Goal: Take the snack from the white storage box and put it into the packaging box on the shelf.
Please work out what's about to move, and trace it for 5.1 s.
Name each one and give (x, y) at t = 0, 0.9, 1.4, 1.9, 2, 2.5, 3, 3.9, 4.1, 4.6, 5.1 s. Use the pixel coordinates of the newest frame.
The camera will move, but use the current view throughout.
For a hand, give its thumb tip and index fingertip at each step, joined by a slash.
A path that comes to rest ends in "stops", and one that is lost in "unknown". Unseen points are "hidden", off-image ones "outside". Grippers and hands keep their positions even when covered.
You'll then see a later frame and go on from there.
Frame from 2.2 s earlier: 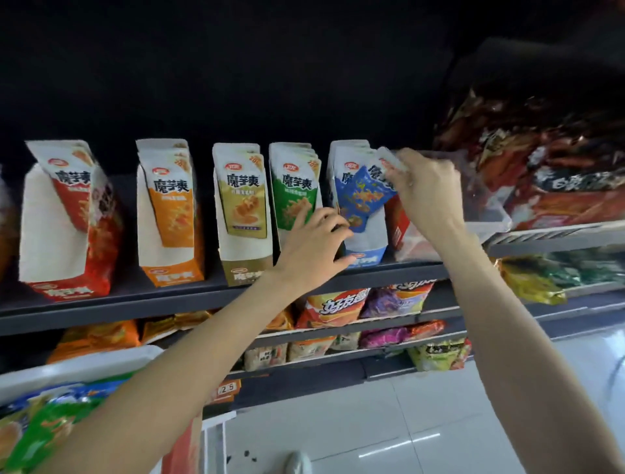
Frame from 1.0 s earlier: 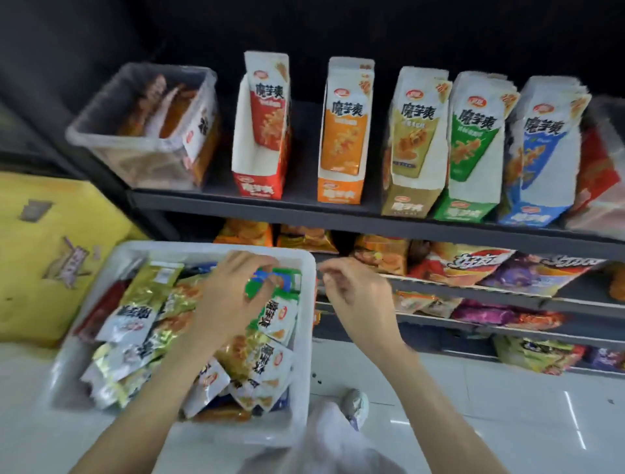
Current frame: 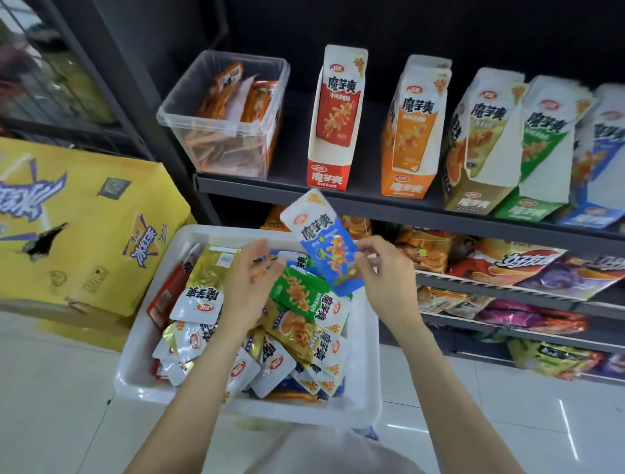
blue snack packet: (326, 242) (510, 267) outside (595, 149) (595, 150) (601, 150) stops
green snack packet: (308, 298) (308, 298) (308, 298) (308, 298) (308, 298) (308, 298) (301, 293) (333, 273) (366, 274) (613, 173) (546, 138)
left hand: (282, 257)/(273, 240) (474, 265)/(512, 233) outside (590, 201)/(579, 182) (592, 199)/(580, 180) (564, 184)/(553, 198) (281, 301)/(281, 274) (318, 272)/(315, 267) (346, 282)/(343, 269) (564, 178)/(565, 159) (517, 201)/(513, 196)
right hand: (362, 251)/(356, 247) (547, 233)/(561, 269) outside outside/(623, 106) outside (590, 190)/(580, 179) (327, 299)/(321, 289) (360, 253)/(358, 249) (389, 251)/(387, 255) outside (568, 122)/(569, 107)

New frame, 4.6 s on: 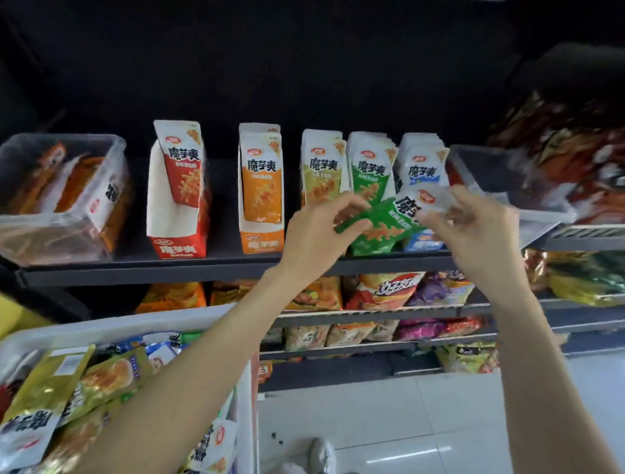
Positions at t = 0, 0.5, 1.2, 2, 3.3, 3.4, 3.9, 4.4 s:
green snack packet: (395, 217) (374, 181) (373, 183) (373, 183) (373, 183) (373, 183) hidden hidden
green snack packet: (209, 338) (209, 338) (209, 338) (209, 339) (336, 279) (396, 230) (377, 184) (374, 185)
left hand: (370, 223)/(368, 206) (364, 238)/(360, 235) (313, 221)/(316, 209) (156, 407)/(151, 370) (316, 271)/(304, 232) (342, 240)/(336, 213) (364, 237)/(359, 234) (363, 226)/(360, 217)
right hand: (418, 209)/(423, 211) (385, 167)/(385, 154) (355, 232)/(349, 221) (211, 363)/(208, 341) (353, 257)/(357, 251) (419, 217)/(423, 210) (389, 164)/(390, 161) (403, 186)/(400, 175)

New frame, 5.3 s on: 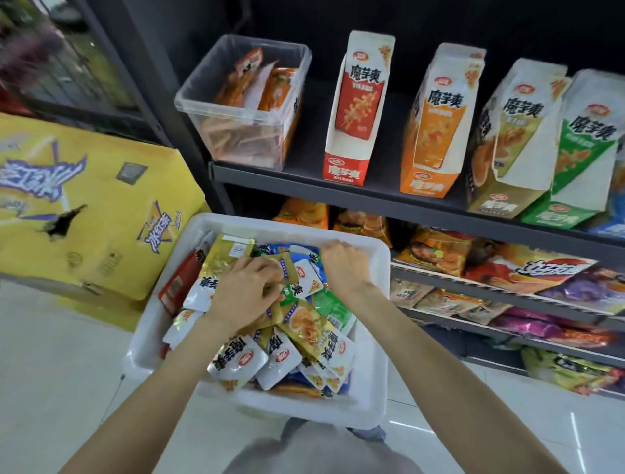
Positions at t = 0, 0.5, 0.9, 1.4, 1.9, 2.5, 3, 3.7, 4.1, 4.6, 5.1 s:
green snack packet: (320, 264) (319, 253) (352, 280) outside (585, 143) (593, 151) stops
gold snack packet: (275, 266) (275, 266) (275, 266) (275, 266) (275, 266) (275, 266) (275, 266) (262, 268) (315, 248) (373, 277) outside
left hand: (281, 284)/(277, 280) (314, 254)/(311, 237) (345, 260)/(347, 240) (534, 193)/(539, 169) (549, 201)/(546, 189) (533, 186)/(529, 182) (276, 297)/(272, 271) (285, 260)/(274, 250) (316, 264)/(303, 238) (363, 279)/(365, 257) (494, 189)/(492, 171)
right hand: (339, 255)/(330, 244) (320, 281)/(317, 276) (370, 256)/(377, 239) outside outside (618, 184)/(618, 173) (331, 284)/(318, 265) (326, 263)/(320, 266) (326, 300)/(325, 296) (386, 265)/(410, 221) outside

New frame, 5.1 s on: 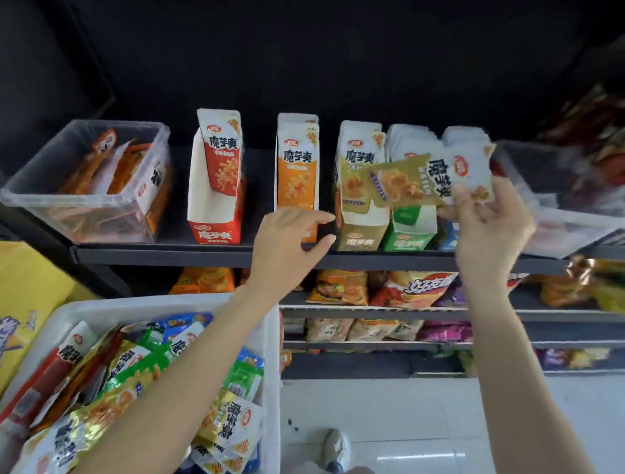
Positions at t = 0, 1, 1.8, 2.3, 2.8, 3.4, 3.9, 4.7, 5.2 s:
gold snack packet: (428, 178) (354, 176) (354, 176) (354, 176) (354, 176) (354, 176) hidden hidden hidden
gold snack packet: (227, 418) (227, 418) (205, 393) (216, 332) (334, 260) (377, 154) (355, 172) stops
gold snack packet: hidden hidden hidden (224, 410) (224, 410) hidden hidden (203, 387) (205, 373)
left hand: (333, 235)/(331, 218) (303, 224)/(305, 218) (178, 393)/(175, 350) (184, 350)/(185, 326) (314, 285)/(298, 268) (345, 230)/(342, 226) (343, 218)/(341, 204) (156, 402)/(158, 374) (188, 370)/(191, 360)
right hand: (459, 181)/(461, 179) (349, 201)/(351, 190) (187, 418)/(205, 364) (254, 315)/(271, 278) (357, 236)/(359, 228) (389, 126)/(391, 120) (376, 154)/(378, 139) (193, 417)/(219, 364) (209, 365)/(211, 365)

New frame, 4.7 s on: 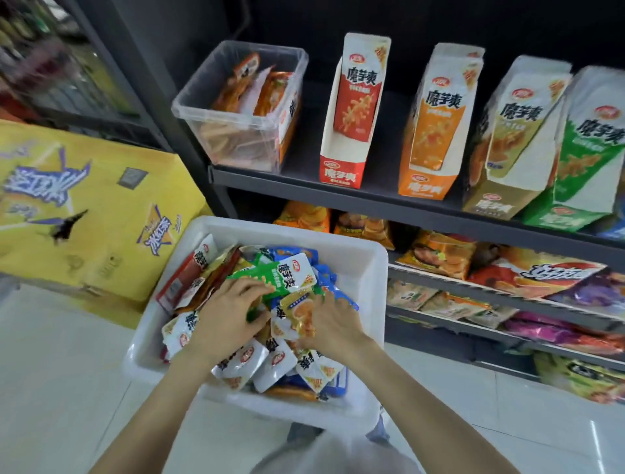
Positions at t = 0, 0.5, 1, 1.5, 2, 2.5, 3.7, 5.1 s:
gold snack packet: (303, 315) (318, 302) (378, 260) (591, 126) (533, 114) (517, 132) (517, 132) hidden
gold snack packet: (184, 330) (184, 330) (184, 330) (184, 330) (184, 330) (184, 330) (266, 269) (517, 129)
left hand: (268, 316)/(270, 293) (310, 296)/(310, 288) (359, 276)/(363, 272) (534, 140)/(539, 120) (496, 130)/(503, 93) (482, 116)/(479, 116) (244, 235)/(239, 227) (480, 182)/(486, 182)
right hand: (297, 337)/(320, 299) (328, 296)/(327, 296) (412, 254)/(409, 244) outside (559, 85)/(555, 73) (560, 141)/(551, 132) (281, 285)/(290, 250) (541, 85)/(541, 64)

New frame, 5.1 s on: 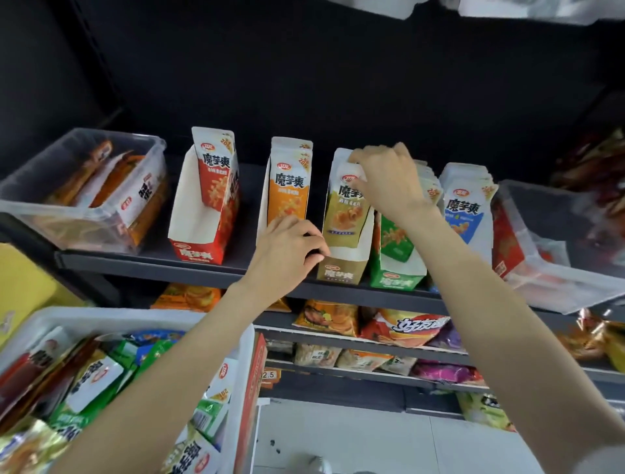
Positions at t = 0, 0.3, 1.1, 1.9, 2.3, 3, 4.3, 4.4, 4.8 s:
gold snack packet: hidden hidden (100, 384) (114, 373) (232, 311) (372, 181) (330, 218) stops
green snack packet: hidden hidden (151, 370) (93, 386) (93, 386) (93, 386) (169, 370) (171, 371) (171, 384)
left hand: (320, 255)/(323, 254) (322, 255)/(328, 245) (96, 414)/(86, 378) (60, 338)/(71, 328) (193, 360)/(190, 342) (338, 236)/(332, 200) (117, 392)/(121, 356) (133, 382)/(137, 345) (160, 375)/(169, 358)
right hand: (354, 172)/(352, 156) (367, 192)/(367, 171) (139, 392)/(146, 355) (88, 366)/(93, 334) (238, 298)/(234, 292) (391, 160)/(404, 150) (178, 393)/(184, 350) (185, 397)/(198, 347) (194, 405)/(189, 349)

